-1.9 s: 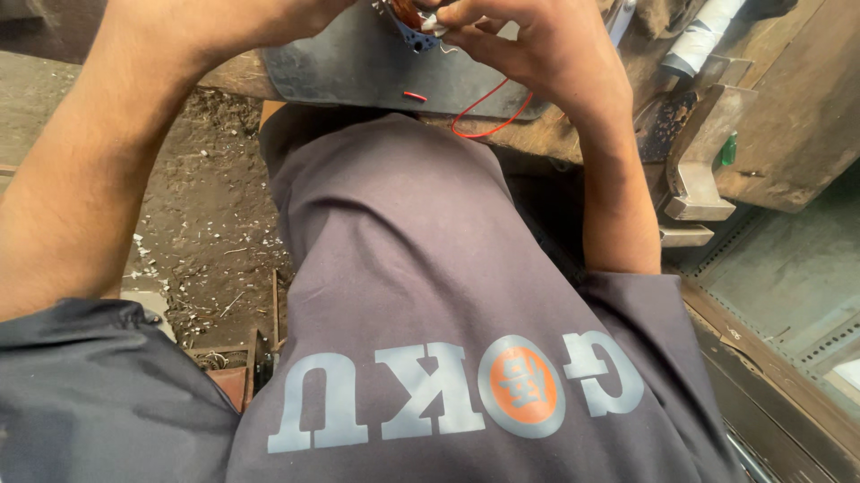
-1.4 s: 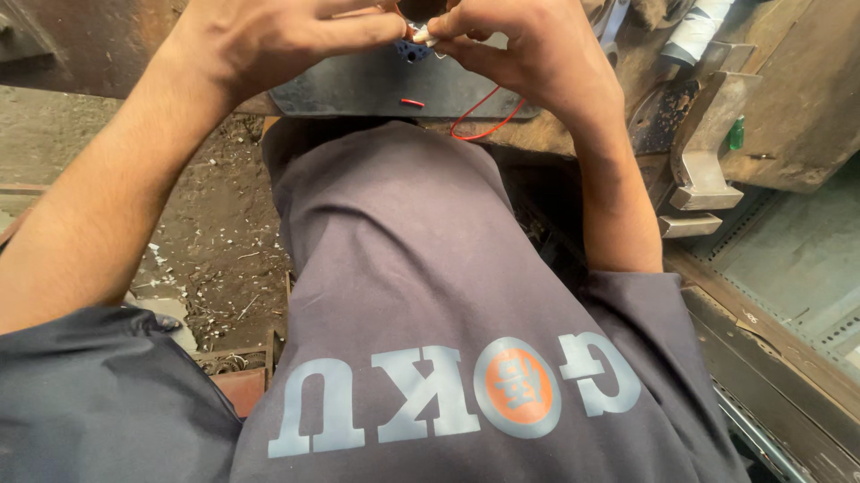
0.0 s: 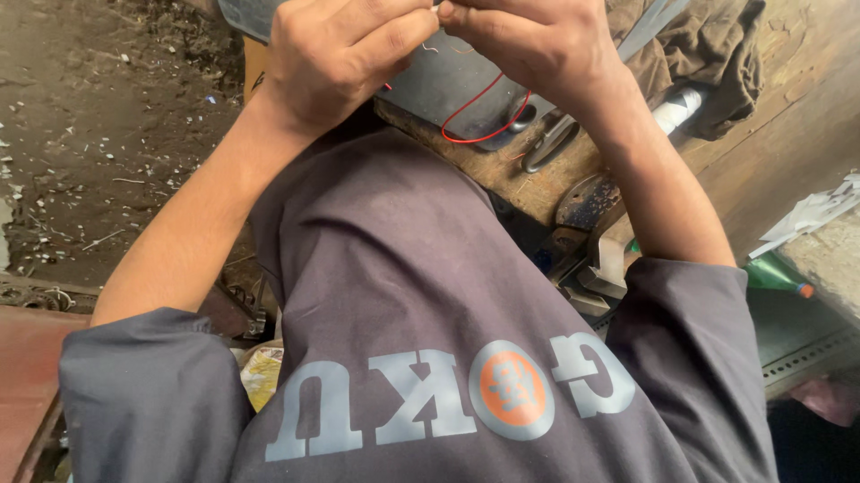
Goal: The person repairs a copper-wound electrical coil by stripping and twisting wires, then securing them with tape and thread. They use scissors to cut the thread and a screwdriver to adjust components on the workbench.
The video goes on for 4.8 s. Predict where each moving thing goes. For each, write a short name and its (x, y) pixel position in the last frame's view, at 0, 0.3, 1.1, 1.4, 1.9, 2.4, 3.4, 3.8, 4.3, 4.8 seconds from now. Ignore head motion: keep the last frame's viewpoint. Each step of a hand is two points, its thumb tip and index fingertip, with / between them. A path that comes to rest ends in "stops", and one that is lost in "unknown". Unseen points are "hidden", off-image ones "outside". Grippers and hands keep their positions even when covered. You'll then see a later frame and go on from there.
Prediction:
left hand: (400, 35)/(420, 20) (393, 36)/(416, 19) (393, 42)/(412, 20) (416, 32)/outside (419, 22)/outside (414, 25)/outside (397, 27)/outside (405, 27)/(416, 6) (409, 28)/(419, 8) outside
right hand: (471, 27)/(459, 16) (445, 39)/(449, 23) (451, 30)/(453, 3) (439, 23)/(447, 0) (449, 36)/outside (439, 32)/outside (431, 28)/outside (493, 19)/outside unknown

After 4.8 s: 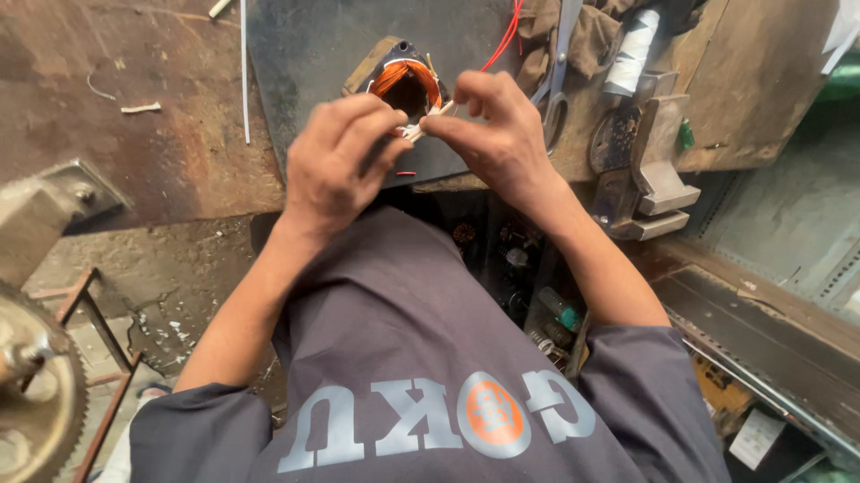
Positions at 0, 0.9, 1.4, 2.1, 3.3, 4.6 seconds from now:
copper-wound stator coil with red leads: (400, 87) (392, 134) (393, 133) (404, 125) stops
spool of white thread: (632, 54) (632, 54) (632, 54) (638, 47) (597, 221) (534, 239)
length of white thread: hidden hidden hidden hidden (538, 159) (312, 380)
left hand: (407, 133)/(398, 104) (399, 178)/(352, 122) (346, 175)/(327, 156) (286, 90)/(279, 81) (499, 247)/(443, 177) (106, 400)/(46, 386)
right hand: (444, 128)/(433, 120) (445, 134)/(426, 124) (449, 124)/(431, 116) (617, 22)/outside (619, 223)/(569, 184) (519, 255)/(512, 239)

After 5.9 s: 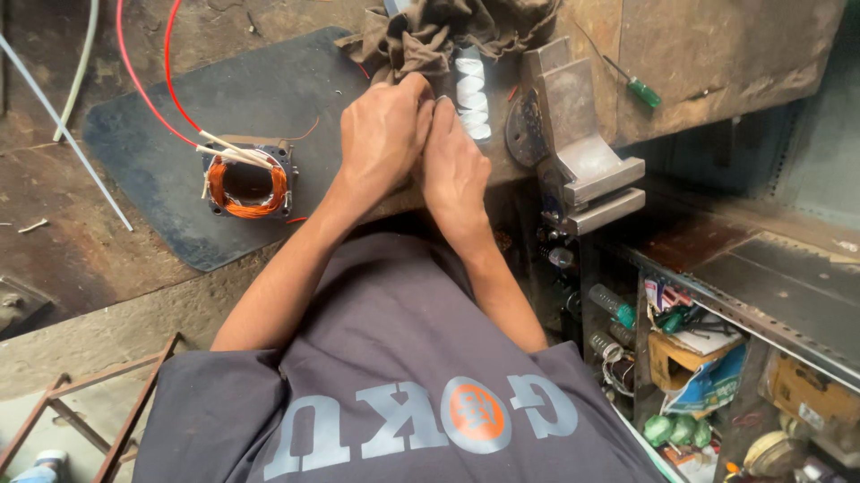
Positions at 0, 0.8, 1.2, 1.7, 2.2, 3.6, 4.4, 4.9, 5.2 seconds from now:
grey-handled scissors: (398, 11) (452, 198) (450, 182) (438, 177) (452, 70) (435, 78) stops
length of white thread: hidden (330, 201) (324, 209) (306, 232) (222, 290) (167, 226) (236, 305) (292, 316) (338, 310)
bent copper wire needle: hidden hidden hidden hidden hidden hidden hidden (301, 295) (353, 291)
left hand: (435, 98)/(427, 92) (437, 152)/(430, 146) (430, 153)/(432, 145) (418, 162)/(425, 156) (340, 255)/(339, 244) (57, 207)/(21, 194) (255, 340)/(251, 324) (293, 332)/(291, 326) (336, 333)/(329, 328)
right hand: (417, 136)/(439, 98) (473, 255)/(434, 214) (471, 246)/(427, 196) (431, 259)/(416, 215) (424, 147)/(452, 76) (228, 225)/(220, 212) (284, 342)/(285, 338) (320, 329)/(321, 326) (358, 322)/(360, 316)

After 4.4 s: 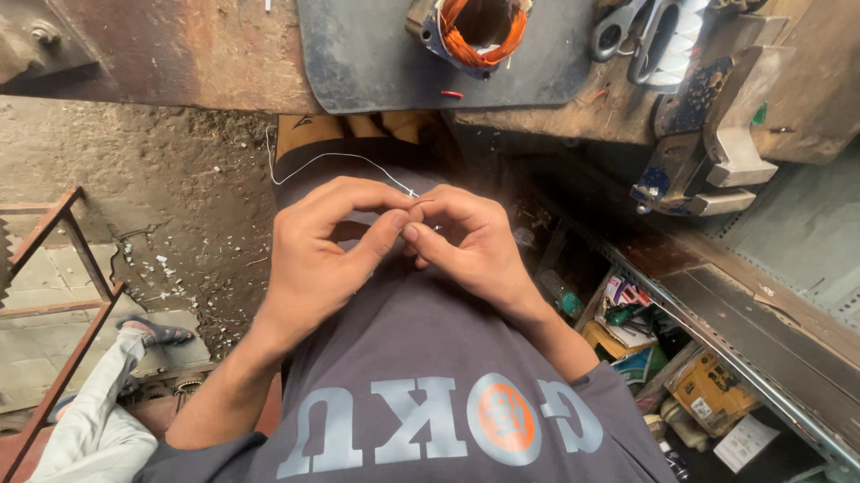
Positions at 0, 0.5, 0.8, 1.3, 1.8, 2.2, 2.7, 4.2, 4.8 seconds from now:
length of white thread: (376, 168) (432, 205) (479, 215) (504, 257) (469, 246) (449, 235) (437, 219) (467, 209) (547, 237)
bent copper wire needle: hidden (444, 184) (493, 200) (484, 228) (474, 261) (442, 213) (454, 216) (494, 171) (539, 216)
left hand: (403, 218)/(404, 197) (438, 223)/(433, 215) (479, 239)/(471, 231) (486, 250)/(478, 243) (462, 250)/(449, 244) (441, 252)/(439, 241) (423, 230)/(418, 217) (422, 213)/(414, 198) (526, 221)/(533, 208)
right hand: (412, 232)/(406, 227) (453, 229)/(449, 227) (486, 234)/(484, 230) (503, 237)/(495, 226) (483, 247)/(481, 241) (463, 238)/(462, 227) (455, 208)/(460, 196) (519, 191)/(519, 178) (561, 208)/(552, 205)

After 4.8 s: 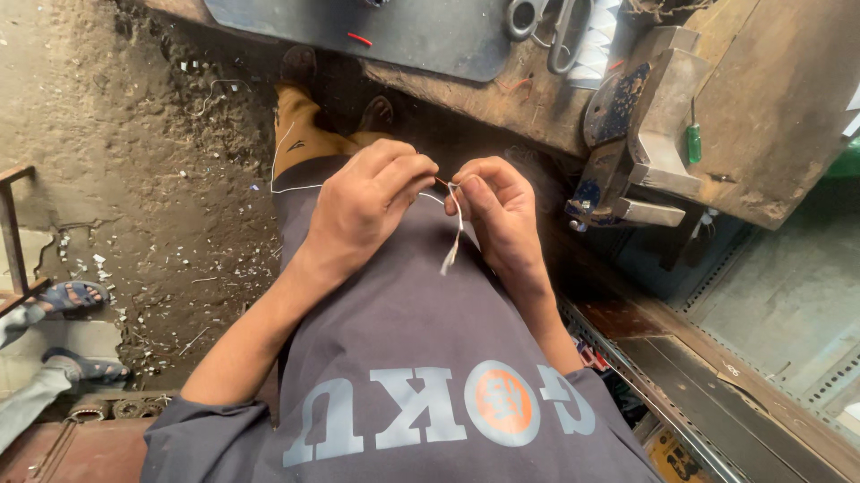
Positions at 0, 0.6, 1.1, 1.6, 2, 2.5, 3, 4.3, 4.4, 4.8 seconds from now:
length of white thread: (450, 208) (426, 180) (358, 178) (345, 188) (418, 114) (447, 66) (423, 124) (410, 7) outside (373, 55)
bent copper wire needle: (442, 182) (401, 179) (362, 151) (346, 182) (390, 97) (400, 56) (377, 87) hidden hidden (352, 149)
left hand: (425, 182)/(427, 161) (353, 181)/(357, 164) (310, 140)/(288, 145) (323, 178)/(307, 163) outside (336, 23)/outside (353, 113)/(363, 73) (352, 56)/(369, 38) (355, 56)/(368, 43) (339, 190)/(347, 182)
right hand: (469, 182)/(463, 182) (451, 193)/(456, 157) (411, 171)/(412, 163) (360, 196)/(366, 187) (437, 112)/(439, 109) (457, 79)/(456, 75) (381, 109)/(390, 70) outside outside (378, 76)/(380, 43)

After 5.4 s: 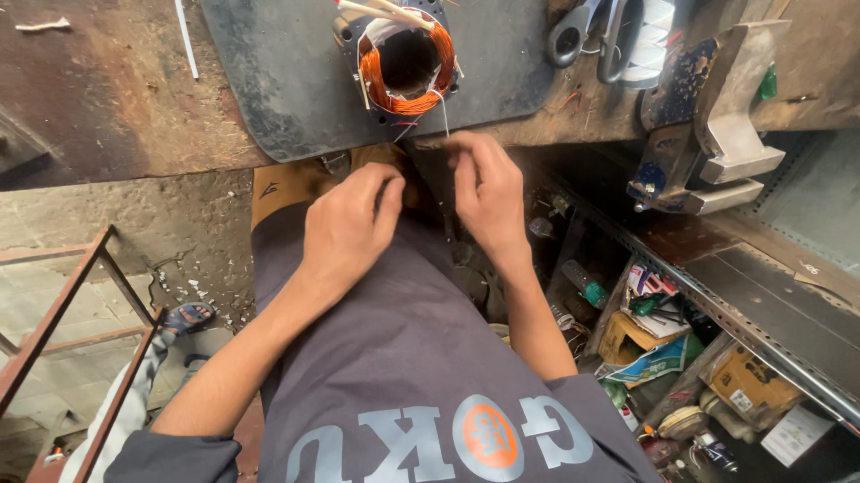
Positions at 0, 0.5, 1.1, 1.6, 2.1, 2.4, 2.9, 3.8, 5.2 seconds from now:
length of white thread: (445, 118) (418, 160) (427, 130) (454, 135) (384, 117) (406, 116) (440, 106) (430, 107) (436, 97)
left hand: (402, 184)/(395, 178) (411, 179)/(426, 173) (395, 165)/(400, 134) (456, 111)/(451, 105) (357, 207)/(349, 198) (403, 189)/(396, 176) (441, 126)/(430, 121) (427, 122)/(416, 112) (445, 134)/(455, 115)
right hand: (453, 161)/(447, 148) (409, 249)/(399, 238) (447, 172)/(433, 174) (452, 152)/(433, 138) (447, 122)/(438, 114) (448, 119)/(441, 102) (466, 103)/(464, 83) (525, 83)/(477, 104) (442, 112)/(434, 91)

